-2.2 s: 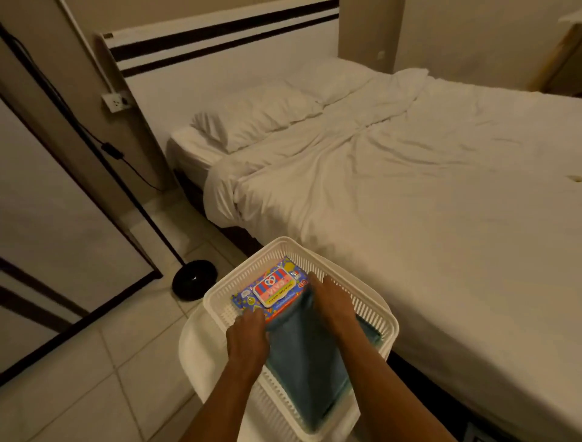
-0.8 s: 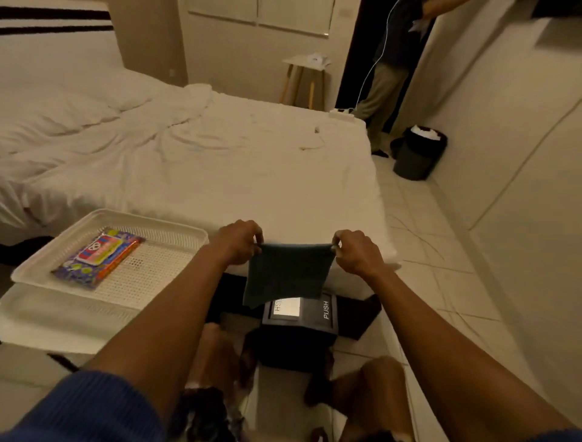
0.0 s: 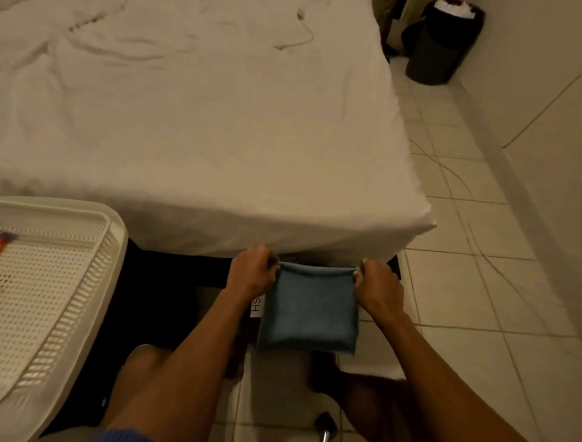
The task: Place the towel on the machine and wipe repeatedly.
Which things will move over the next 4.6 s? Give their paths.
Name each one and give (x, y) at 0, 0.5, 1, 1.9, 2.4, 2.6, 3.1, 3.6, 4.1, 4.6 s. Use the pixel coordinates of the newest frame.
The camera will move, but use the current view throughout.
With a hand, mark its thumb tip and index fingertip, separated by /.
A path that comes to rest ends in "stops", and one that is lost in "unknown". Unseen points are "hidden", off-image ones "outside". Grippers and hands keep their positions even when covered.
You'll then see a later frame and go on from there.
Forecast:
folded blue towel: (309, 308) (309, 307) (311, 302) (317, 311) (319, 317) (321, 301) (325, 307) (324, 316) (325, 304) (320, 309)
left hand: (279, 263)/(276, 260) (264, 288)/(258, 262) (273, 292)/(267, 265) (278, 293)/(273, 266) (280, 289)/(274, 262) stops
right hand: (359, 269)/(361, 277) (282, 287)/(290, 259) (283, 289)/(292, 260) (298, 301)/(310, 273) (299, 310)/(310, 279) (307, 286)/(323, 261) (313, 301)/(329, 275) (308, 306)/(323, 280) (315, 290)/(328, 266) (302, 304)/(309, 276)

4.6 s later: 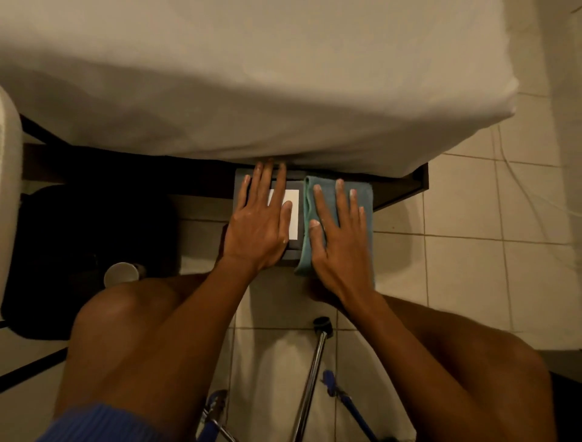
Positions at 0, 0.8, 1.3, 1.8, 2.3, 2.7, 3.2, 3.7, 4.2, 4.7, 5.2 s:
folded blue towel: (337, 229) (338, 219) (338, 223) (339, 224) (338, 224) (342, 227) (344, 224) (344, 230) (342, 243) (342, 252) (343, 251)
left hand: (288, 202)/(278, 165) (287, 202)/(278, 166) (288, 203)/(279, 165) (287, 202)/(278, 165) (288, 203)/(280, 165) (293, 208)/(285, 170) (298, 204)/(291, 166) (295, 211)/(286, 173) (289, 231)/(282, 193) stops
right hand: (313, 222)/(324, 186) (314, 196)/(323, 163) (312, 205)/(323, 170) (311, 213)/(323, 177) (313, 209)/(326, 174) (318, 208)/(332, 173) (320, 203)/(335, 168) (317, 211)/(332, 173) (320, 212)/(335, 178) (315, 241)/(329, 205) (324, 234)/(339, 199)

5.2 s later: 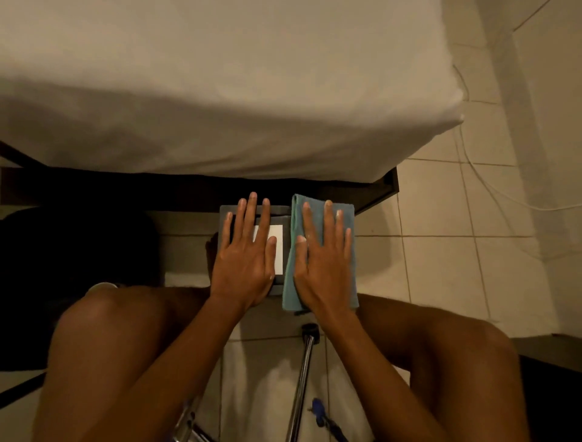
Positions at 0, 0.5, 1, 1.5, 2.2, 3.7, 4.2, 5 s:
folded blue towel: (321, 254) (323, 248) (327, 271) (331, 253) (341, 262) (326, 275) (324, 274) (320, 254)
right hand: (302, 240)/(314, 206) (303, 226)/(315, 193) (305, 261)/(330, 229) (314, 237)/(335, 205) (329, 243)/(349, 214) (297, 273)/(319, 238) (295, 280)/(313, 243) (288, 246)/(310, 213)

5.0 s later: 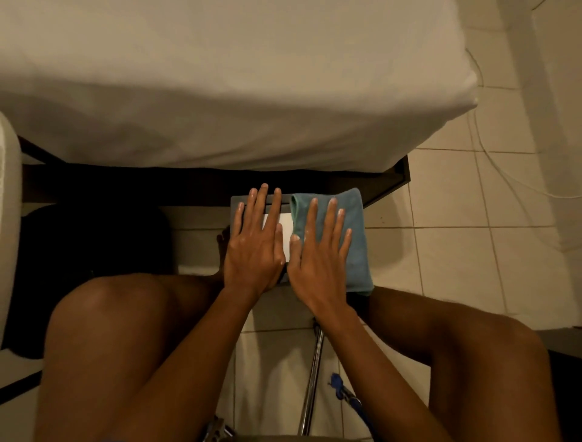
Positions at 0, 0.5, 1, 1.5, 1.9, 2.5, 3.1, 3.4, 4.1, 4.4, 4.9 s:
folded blue towel: (330, 242) (330, 243) (330, 240) (324, 238) (322, 238) (316, 236) (315, 235) (315, 234) (323, 244) (330, 243) (337, 236)
left hand: (277, 227)/(271, 192) (276, 226)/(268, 191) (272, 224)/(259, 190) (265, 227)/(257, 193) (263, 226)/(253, 193) (259, 225)/(244, 192) (259, 224)/(244, 191) (259, 224)/(245, 190) (258, 221)/(244, 189) (263, 222)/(247, 190) (284, 225)/(272, 190)
right hand: (298, 235)/(319, 202) (299, 238)/(309, 203) (298, 233)/(310, 197) (293, 228)/(289, 190) (288, 230)/(286, 194) (276, 223)/(286, 188) (276, 217)/(286, 183) (275, 220)/(284, 186) (291, 238)/(301, 201) (302, 236)/(314, 200) (317, 219)/(329, 186)

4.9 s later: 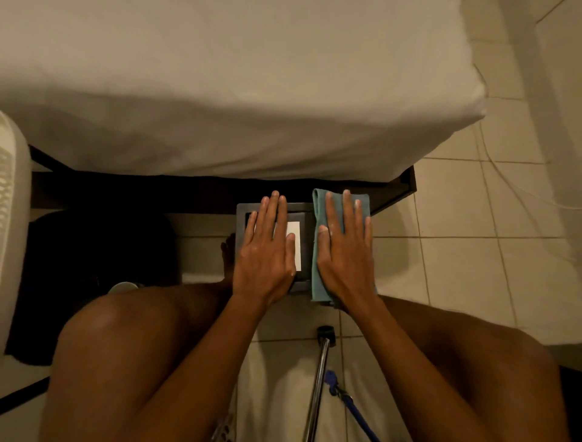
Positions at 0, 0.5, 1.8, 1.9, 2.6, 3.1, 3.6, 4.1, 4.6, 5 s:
folded blue towel: (343, 246) (345, 259) (344, 255) (341, 252) (341, 250) (345, 250) (347, 263) (342, 278) (346, 255) (334, 252)
left hand: (290, 234)/(278, 199) (289, 234)/(277, 198) (290, 233)/(278, 198) (289, 233)/(278, 198) (289, 233)/(278, 199) (289, 233)/(278, 199) (285, 232)/(277, 198) (277, 232)/(271, 198) stops
right hand: (323, 229)/(335, 196) (322, 249)/(338, 216) (317, 244)/(328, 212) (309, 243)/(318, 210) (306, 243)/(311, 209) (323, 231)/(332, 199) (323, 256)/(331, 223) (307, 281)/(316, 246) (322, 233)/(334, 201) (308, 237)/(328, 203)

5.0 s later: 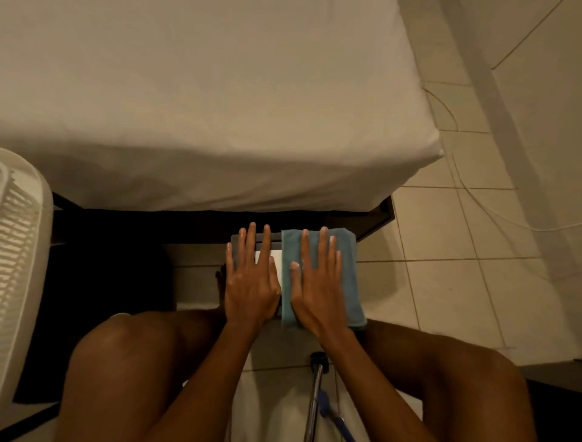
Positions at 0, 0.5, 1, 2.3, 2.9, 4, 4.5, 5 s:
folded blue towel: (320, 278) (329, 270) (324, 279) (321, 275) (324, 268) (323, 280) (322, 268) (320, 277)
right hand: (297, 264)/(313, 233) (314, 245)/(331, 218) (299, 268)/(309, 236) (292, 265)/(303, 234) (303, 256)/(314, 225) (296, 276)/(306, 243) (301, 258)/(307, 226) (357, 230)/(363, 214)

